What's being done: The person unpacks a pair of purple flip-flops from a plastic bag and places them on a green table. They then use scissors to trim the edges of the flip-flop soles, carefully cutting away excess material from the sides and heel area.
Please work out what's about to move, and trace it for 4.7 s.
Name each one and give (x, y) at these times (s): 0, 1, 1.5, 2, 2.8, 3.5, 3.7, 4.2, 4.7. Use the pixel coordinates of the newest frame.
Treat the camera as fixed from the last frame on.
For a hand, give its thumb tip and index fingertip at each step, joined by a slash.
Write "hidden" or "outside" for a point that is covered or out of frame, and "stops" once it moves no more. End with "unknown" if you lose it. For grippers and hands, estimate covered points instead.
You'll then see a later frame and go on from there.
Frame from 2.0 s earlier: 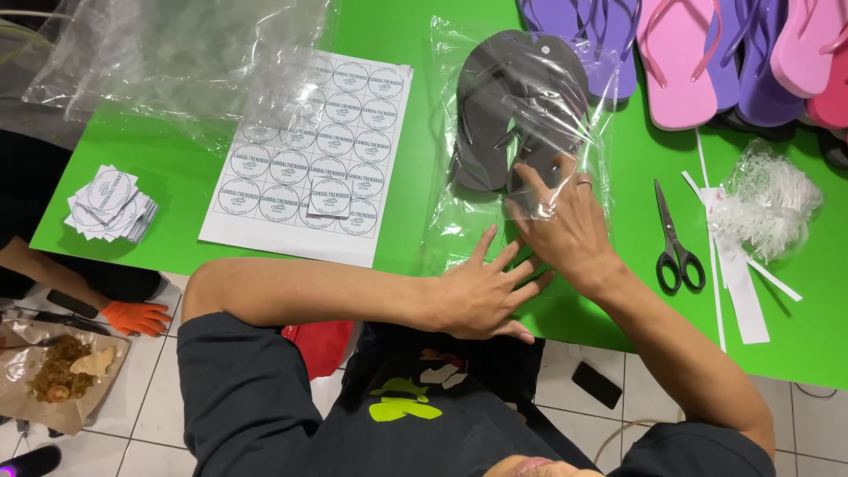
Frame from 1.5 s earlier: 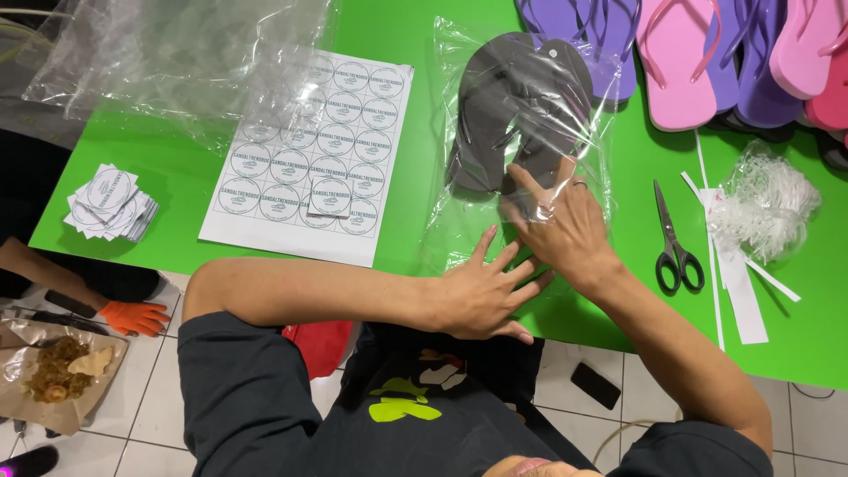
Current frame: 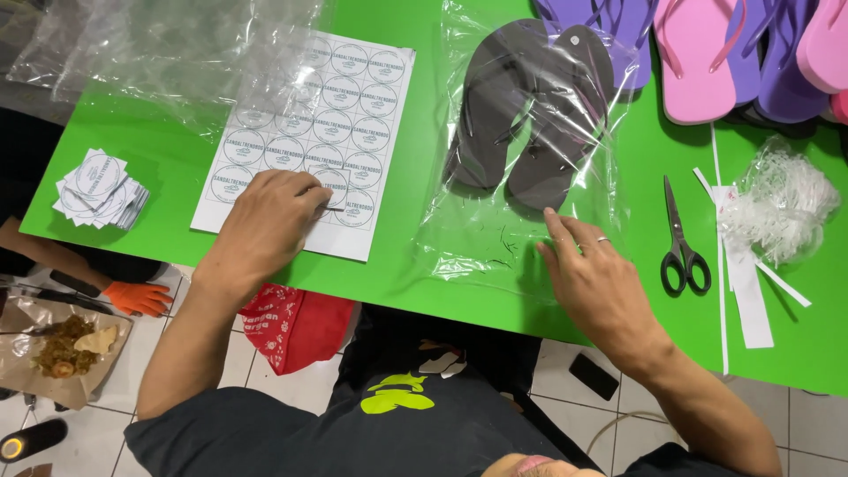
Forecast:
black flip-flops in clear plastic bag: (530, 136) (530, 136) (530, 136) (530, 136) (546, 143) (540, 145) (535, 143) (525, 150) (523, 150)
square white logo label: (330, 188) (327, 191) (327, 187) (369, 210) (548, 187) (550, 180) (545, 189) stops
left hand: (314, 216)/(322, 206) (330, 212)/(321, 196) (314, 193)/(305, 193) (350, 229)/(347, 228) (538, 221)/(540, 221) (518, 217)/(524, 208) (525, 269)/(529, 273) (406, 236)/(413, 227) (363, 252)/(434, 226)
right hand: (541, 249)/(546, 213) (534, 262)/(533, 238) (533, 268)/(531, 247) (540, 270)/(540, 252) (607, 283)/(604, 284) (598, 289)/(595, 292) (590, 280)/(652, 254) (612, 276)/(586, 264) (616, 301)/(617, 275)

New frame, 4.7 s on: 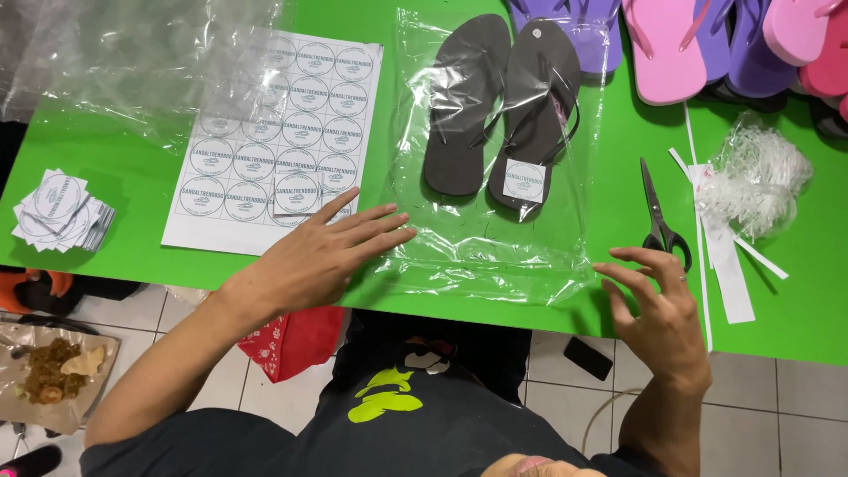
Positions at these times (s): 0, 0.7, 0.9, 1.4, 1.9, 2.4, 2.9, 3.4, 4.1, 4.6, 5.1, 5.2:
black flip-flops in clear plastic bag: (498, 146) (494, 153) (496, 146) (493, 145) (494, 144) (495, 147) (496, 145) (498, 137) (500, 132) outside outside outside
square white logo label: (525, 180) (525, 180) (525, 180) (525, 180) (525, 180) (525, 180) (525, 180) (525, 180) (526, 172) outside (377, 1) (374, 0)
purple flip-flop with size sticker: (539, 9) (539, 9) (539, 9) (539, 9) (539, 9) (539, 9) (539, 9) (539, 9) (539, 9) (539, 9) (539, 9) outside
left hand: (344, 259)/(414, 229) (364, 254)/(384, 241) (372, 255)/(392, 243) (379, 256)/(384, 245) (378, 244)/(381, 219) (388, 260)/(401, 239) (427, 286)/(442, 255) (415, 256)/(436, 230) (418, 72)/(427, 31) unknown
right hand: (603, 289)/(602, 264) (580, 307)/(577, 282) (575, 304)/(576, 287) (581, 292)/(586, 275) (581, 280)/(594, 259) (589, 288)/(588, 259) (553, 289)/(534, 263) (618, 244)/(607, 221) (601, 98)/(595, 93) outside outside outside

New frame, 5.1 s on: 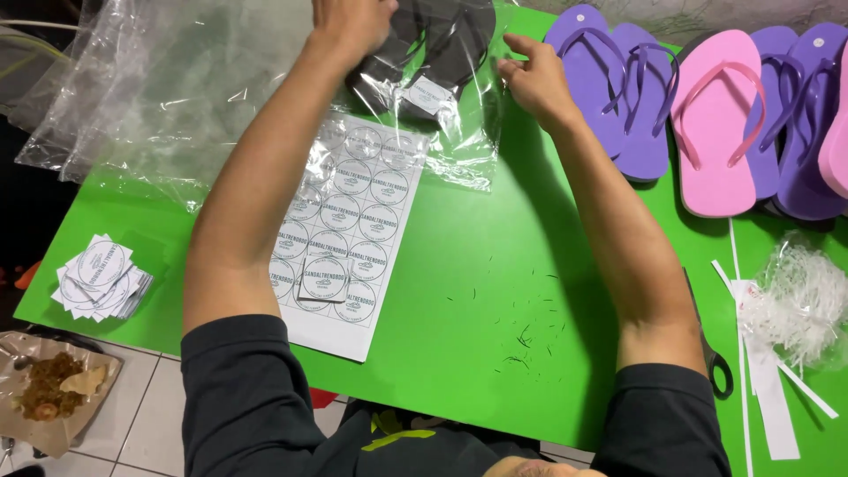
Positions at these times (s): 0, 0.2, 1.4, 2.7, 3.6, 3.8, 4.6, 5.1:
black flip-flops in clear plastic bag: (424, 64) (425, 68) (420, 93) stops
purple flip-flop with size sticker: (584, 73) (568, 77) (597, 266) (570, 316) (547, 333) (544, 323) (533, 339) (531, 339)
purple flip-flop: (644, 106) (644, 106) (639, 310) (620, 328) stops
left hand: (407, 15)/(387, 25) (441, 57)/(428, 35) (566, 266)/(535, 173) (527, 284)/(553, 267) (537, 312)/(538, 284) (535, 308)/(537, 285) (527, 310)/(534, 289) (525, 312)/(530, 289)
right hand: (502, 63)/(507, 37) (560, 57)/(567, 38) (653, 279)/(651, 244) (557, 321)/(568, 279) (524, 322)/(562, 270) (580, 264)/(584, 298) (576, 265)/(578, 207) (574, 242)/(567, 217)

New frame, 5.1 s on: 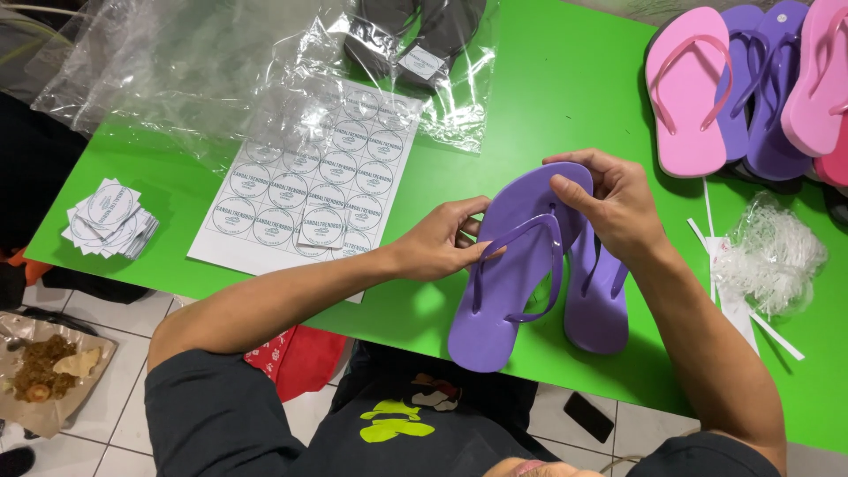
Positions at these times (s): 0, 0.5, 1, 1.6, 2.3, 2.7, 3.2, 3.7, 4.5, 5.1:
purple flip-flop with size sticker: (514, 262) (513, 261) (512, 263) (510, 217) (502, 191) (474, 151) (477, 161) (485, 165) (491, 173) (507, 207)
left hand: (509, 244)/(515, 225) (508, 243)/(515, 223) (503, 241)/(519, 219) (490, 195)/(500, 179) (488, 192)/(489, 185) (464, 161)/(463, 157) (465, 167)/(466, 159) (470, 173)/(470, 166) (480, 185)/(477, 171) (513, 244)/(496, 210)
right hand: (556, 180)/(550, 159) (591, 151)/(552, 159) (524, 203)/(528, 169) (529, 205)/(523, 189) (553, 214)/(541, 196) (474, 282)/(478, 219) (481, 278)/(479, 234) (490, 287)/(483, 255) (487, 303)/(489, 245) (498, 266)/(572, 195)

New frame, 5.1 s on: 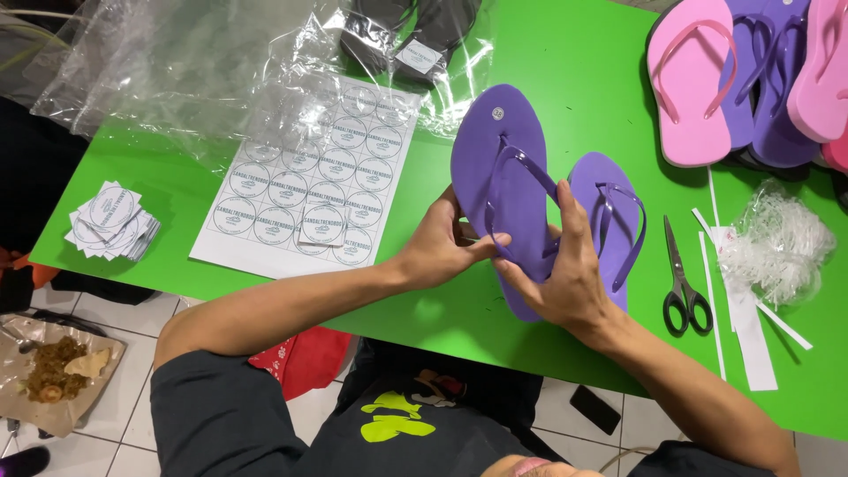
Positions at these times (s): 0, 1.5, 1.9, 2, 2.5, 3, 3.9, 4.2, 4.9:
purple flip-flop with size sticker: (507, 199) (540, 188) (519, 197) (515, 203) (505, 223) (490, 227) (479, 197) (488, 199) (462, 151)
left hand: (513, 236)/(496, 202) (492, 192)/(473, 118) (521, 267)/(470, 133) (517, 269)/(468, 132) (502, 240)/(494, 180) (498, 231)/(488, 182) (481, 205)/(466, 146) (482, 219)/(478, 157) (475, 174)/(444, 132)
right hand: (499, 259)/(574, 185) (531, 238)/(588, 178) (510, 261)/(535, 203) (508, 266)/(525, 210) (515, 261)/(500, 214) (558, 220)/(560, 163) (511, 256)/(485, 239) (520, 249)/(488, 244) (503, 299)/(477, 273)

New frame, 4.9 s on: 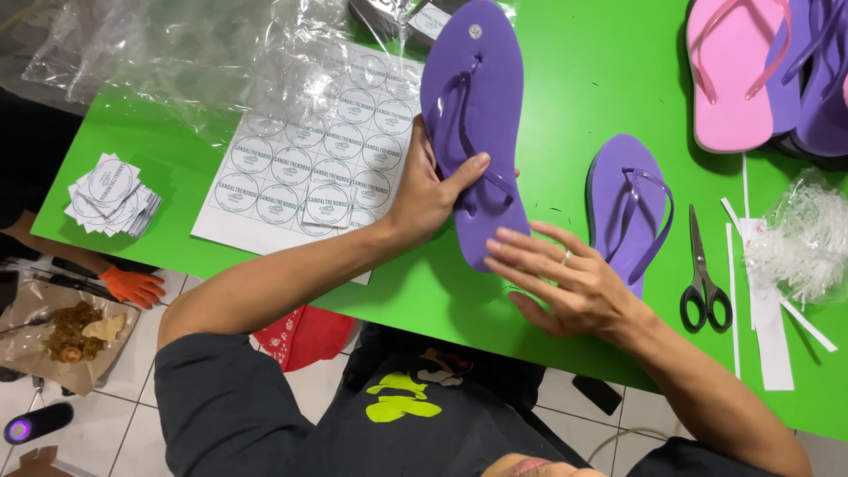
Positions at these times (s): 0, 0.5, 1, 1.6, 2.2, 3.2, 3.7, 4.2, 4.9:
purple flip-flop with size sticker: (477, 133) (478, 137) (496, 156) (519, 159) (523, 173) (532, 198) (526, 215) (515, 236) (524, 241)
left hand: (490, 159)/(458, 111) (491, 162)/(461, 119) (508, 187)/(486, 128) (525, 233)/(492, 136) (514, 214)/(504, 146) (508, 200)/(531, 161) (539, 257)/(540, 201) (533, 280)/(539, 238) (528, 272)/(539, 225)
right hand: (514, 295)/(489, 266) (492, 293)/(476, 263) (508, 266)/(543, 202) (539, 240)/(551, 217) (591, 215)/(541, 199) (544, 236)/(623, 153) (541, 265)/(603, 173) (536, 288)/(528, 192) (619, 196)/(623, 154)

